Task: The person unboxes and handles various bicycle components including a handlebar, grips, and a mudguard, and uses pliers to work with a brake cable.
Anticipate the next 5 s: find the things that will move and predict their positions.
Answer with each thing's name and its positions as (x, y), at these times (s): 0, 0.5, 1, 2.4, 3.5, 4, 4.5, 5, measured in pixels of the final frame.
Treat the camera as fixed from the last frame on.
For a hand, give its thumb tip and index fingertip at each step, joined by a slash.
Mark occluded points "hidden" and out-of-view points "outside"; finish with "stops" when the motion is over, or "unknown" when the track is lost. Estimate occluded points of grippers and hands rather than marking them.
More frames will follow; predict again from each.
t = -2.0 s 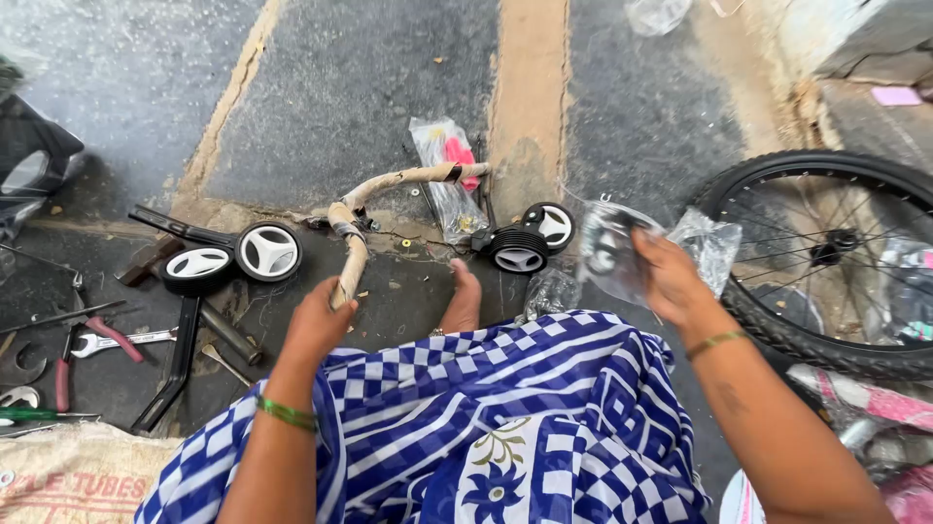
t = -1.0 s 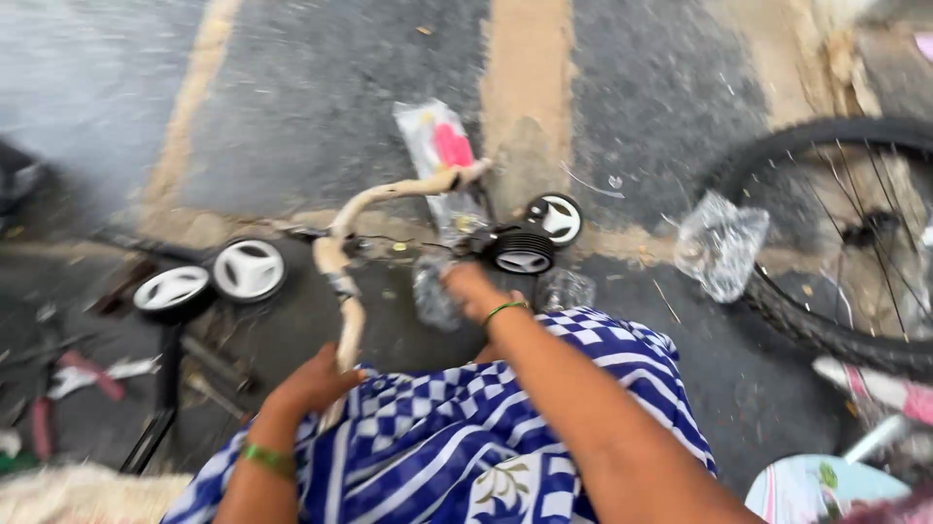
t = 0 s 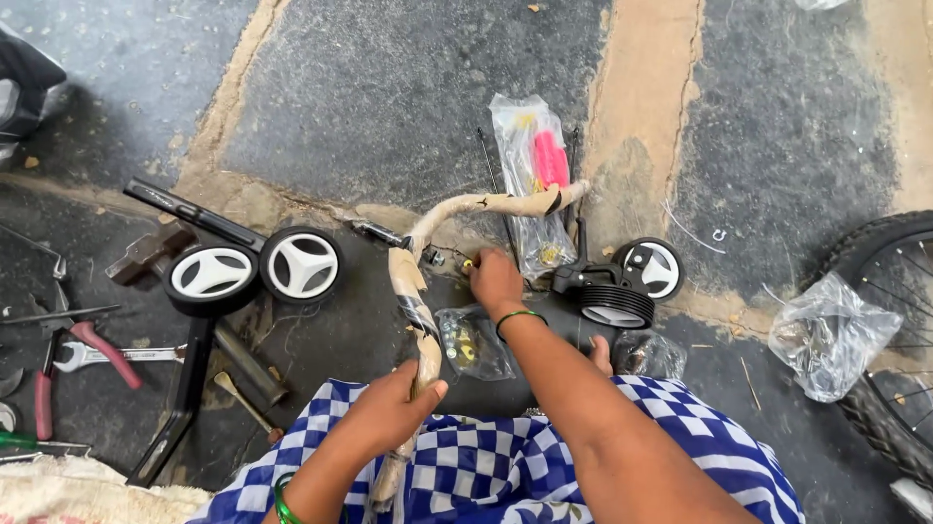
paper-wrapped black handlebar: (405, 259) (401, 247) (425, 290) (455, 327) (476, 331) (494, 304) (384, 337) (355, 338)
left hand: (441, 386)/(418, 375) (434, 380)/(429, 348) (367, 483)/(380, 435) outside/(189, 480) (368, 414)/(383, 374) (322, 326)/(361, 294) (177, 370)/(231, 334) (135, 389)/(185, 351)
right hand: (472, 268)/(477, 264) (458, 270)/(462, 253) (803, 163)/(760, 155) (699, 266)/(665, 273) (688, 275)/(647, 287) (716, 299)/(666, 273) (576, 276)/(568, 261) (494, 342)/(491, 337)

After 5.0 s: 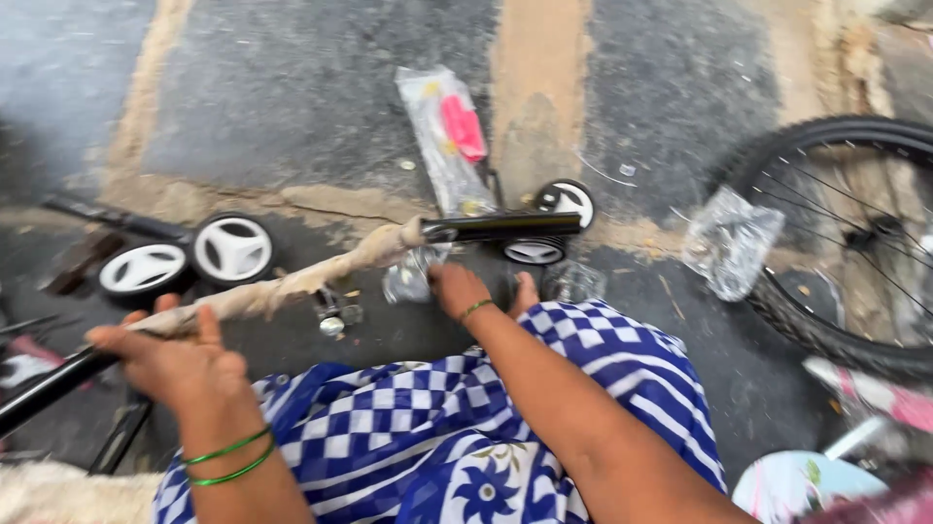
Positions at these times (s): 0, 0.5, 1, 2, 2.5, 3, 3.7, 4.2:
paper-wrapped black handlebar: (299, 284) (316, 257) (343, 284) (355, 276) (392, 264) (373, 286) (379, 288) (367, 259)
small clear bag of hardware: (413, 277) (603, 164) (616, 261) stops
black brake lever: hidden hidden hidden hidden (543, 151) (462, 168) (474, 189) (531, 176)
left hand: (91, 337)/(136, 312) (115, 266)/(158, 259) (184, 275)/(216, 286) (284, 254)/(236, 261) (396, 270)/(379, 260) (339, 243)/(323, 239) (268, 328)/(249, 320) (218, 279)/(217, 274)
right hand: (438, 286)/(435, 283) (621, 188)/(623, 180) (589, 332)/(604, 294) (524, 196)/(560, 178) (547, 162)/(548, 138) (472, 182)/(468, 154) (494, 160)/(485, 166) (539, 177)/(546, 149)

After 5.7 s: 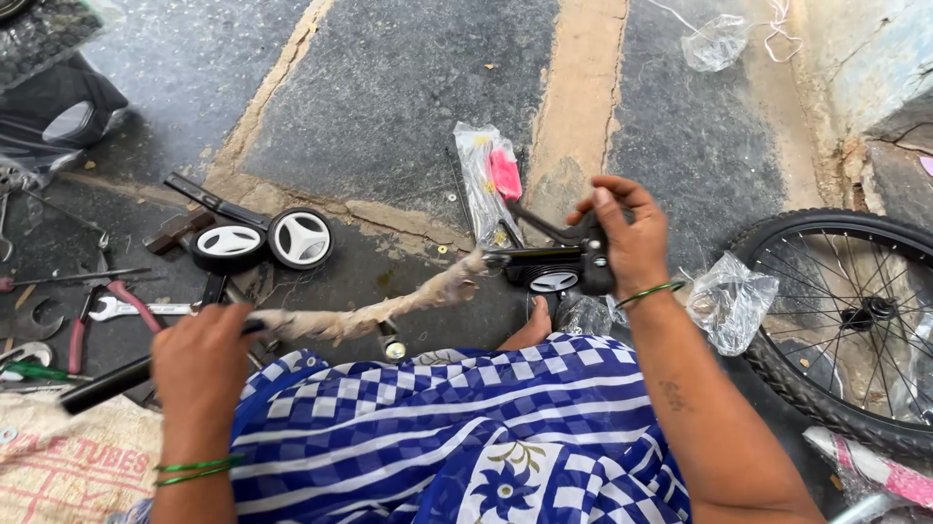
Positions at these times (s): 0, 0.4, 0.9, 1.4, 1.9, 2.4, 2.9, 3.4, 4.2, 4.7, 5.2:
paper-wrapped black handlebar: (376, 313) (383, 316) (409, 320) (440, 320) (432, 320) (413, 308) (384, 330) (431, 322) outside outside (188, 496)
black brake lever: (580, 245) (405, 288) (370, 279) (370, 253) (154, 223) (269, 216) (307, 225) (323, 243) outside (491, 327) (524, 366)
left hand: (247, 329)/(244, 312) (375, 293)/(322, 297) (397, 313)/(347, 309) (388, 291)/(353, 294) (204, 286)/(178, 262) (305, 272)/(256, 246) (346, 268)/(283, 236) (394, 268)/(406, 249) (452, 29)/outside (392, 366)/(373, 371) (451, 391)/(446, 394)
right hand: (597, 195)/(592, 187) (416, 234)/(398, 230) (390, 224)/(369, 223) (388, 301)/(372, 309) (422, 265)/(397, 280) (418, 261)/(392, 275) (352, 233)/(336, 138) (346, 253)/(316, 223) outside (512, 315)/(479, 269) (533, 356)/(508, 332)

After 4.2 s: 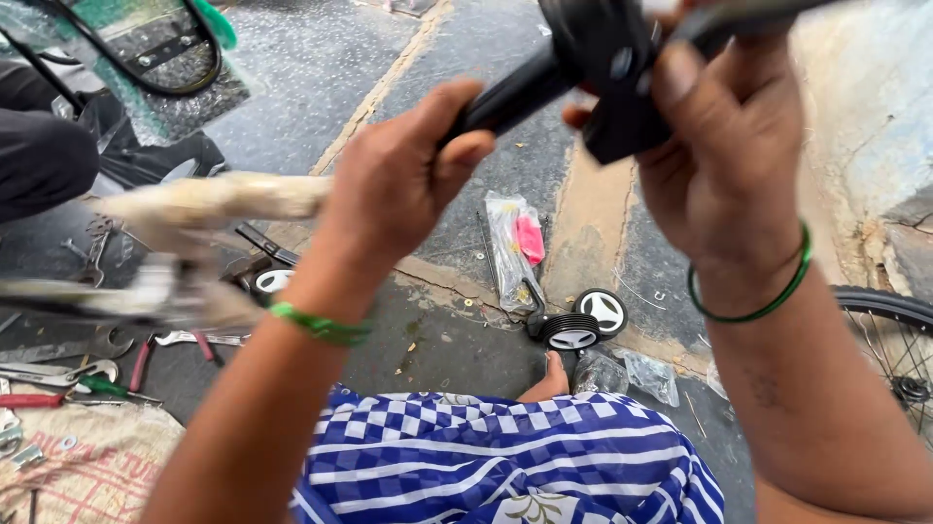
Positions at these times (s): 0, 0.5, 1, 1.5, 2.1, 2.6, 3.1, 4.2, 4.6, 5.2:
paper-wrapped black handlebar: (182, 240) (84, 499) (246, 489) (237, 489) (224, 491) (214, 503) (214, 512) (209, 510) (218, 507) (207, 520)
black brake lever: (627, 73) (517, 358) (546, 409) (535, 428) (513, 426) (506, 430) (503, 425) (475, 445) (497, 446) (458, 440)
left hand: (500, 132)/(486, 94) (434, 379)/(415, 387) (478, 422)/(473, 430) (494, 431)/(487, 394) (518, 436)/(504, 394) (476, 455)/(464, 439) (473, 449)/(468, 443) (477, 461)/(468, 451) (455, 457)/(443, 439) (429, 467)/(413, 454)
right hand: (674, 61)/outside (535, 346)/(508, 308) (554, 399)/(532, 377) (546, 426)/(530, 403) (519, 411)/(515, 359) (507, 445)/(491, 376) (504, 452)/(490, 388) (474, 460)/(460, 398) (521, 397)/(516, 361) (458, 458)/(456, 415)

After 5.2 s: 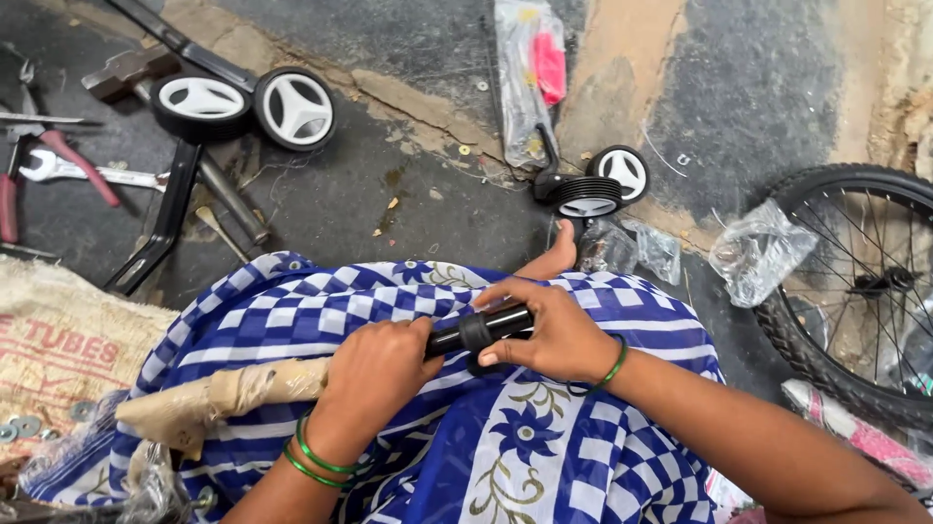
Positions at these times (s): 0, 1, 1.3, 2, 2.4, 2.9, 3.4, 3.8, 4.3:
paper-wrapped black handlebar: (163, 422) (177, 407) (168, 322) (283, 268) (312, 256) (283, 267) (289, 251) (310, 252) (310, 252)
black brake lever: (481, 341) (441, 356) (414, 299) (447, 269) (459, 262) (437, 260) (441, 239) (456, 240) (490, 241)
pink handlebar grip: (544, 67) (544, 67) (544, 67) (544, 67) (544, 67) (544, 67) (582, 102) (533, 215) (511, 214)
pink handlebar grip: (557, 74) (557, 74) (557, 74) (557, 74) (557, 74) (557, 74) (576, 66) (534, 200) (504, 202)
clear plastic grip bag: (550, 68) (550, 68) (550, 68) (550, 68) (550, 68) (550, 68) (582, 86) (530, 205) (494, 207)
left hand: (438, 358)/(419, 344) (410, 365)/(393, 343) (369, 316)/(354, 294) (413, 276)/(403, 262) (429, 274)/(422, 257) (406, 278)/(397, 263) (406, 253)/(408, 214) (553, 227)/(517, 229) (542, 237)/(526, 246)
right hand: (483, 365)/(478, 308) (477, 386)/(476, 338) (684, 221)/(685, 222) (698, 284)/(699, 291) (605, 277)/(609, 279) (556, 137)/(558, 116) (624, 87)/(617, 80) (557, 207)/(553, 183) (553, 207)/(549, 195)

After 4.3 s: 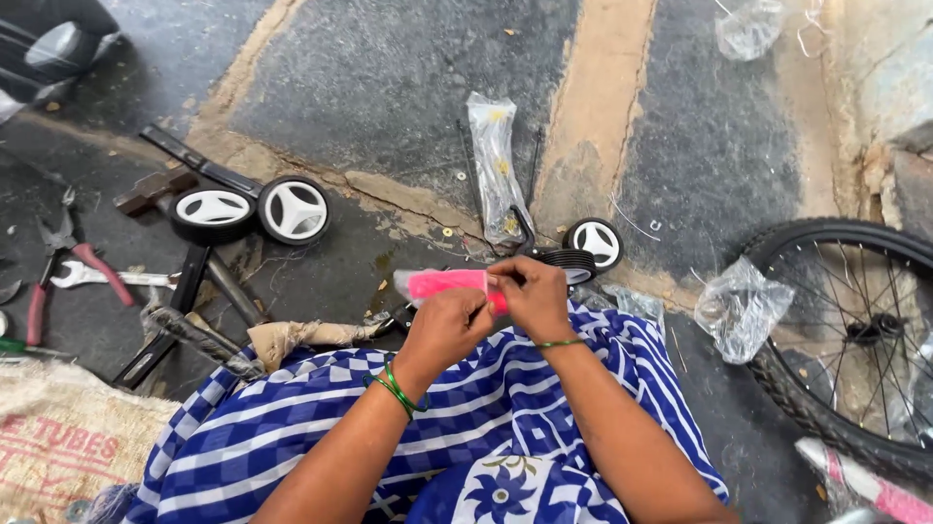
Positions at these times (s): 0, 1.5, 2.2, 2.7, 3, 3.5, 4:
pink handlebar grip: (452, 290) (482, 287) (466, 307) (450, 327) stops
pink handlebar grip: (452, 278) (486, 279) (489, 280) (491, 251) (458, 282) (447, 278) (443, 296)
clear plastic grip bag: (445, 284) (468, 277) (472, 268) (487, 246) (457, 268) (446, 263) (424, 268)
left hand: (487, 307)/(474, 317) (480, 295)/(450, 300) (465, 287)/(457, 293) (442, 267)/(428, 267) (425, 257)/(421, 238) (409, 260)/(405, 233) (418, 249)/(416, 238)
right hand: (500, 278)/(494, 268) (516, 253)/(514, 251) (522, 248)/(520, 243) (548, 237)/(548, 228) (500, 267)/(493, 262) (493, 275)/(494, 273) (452, 314)/(451, 286)

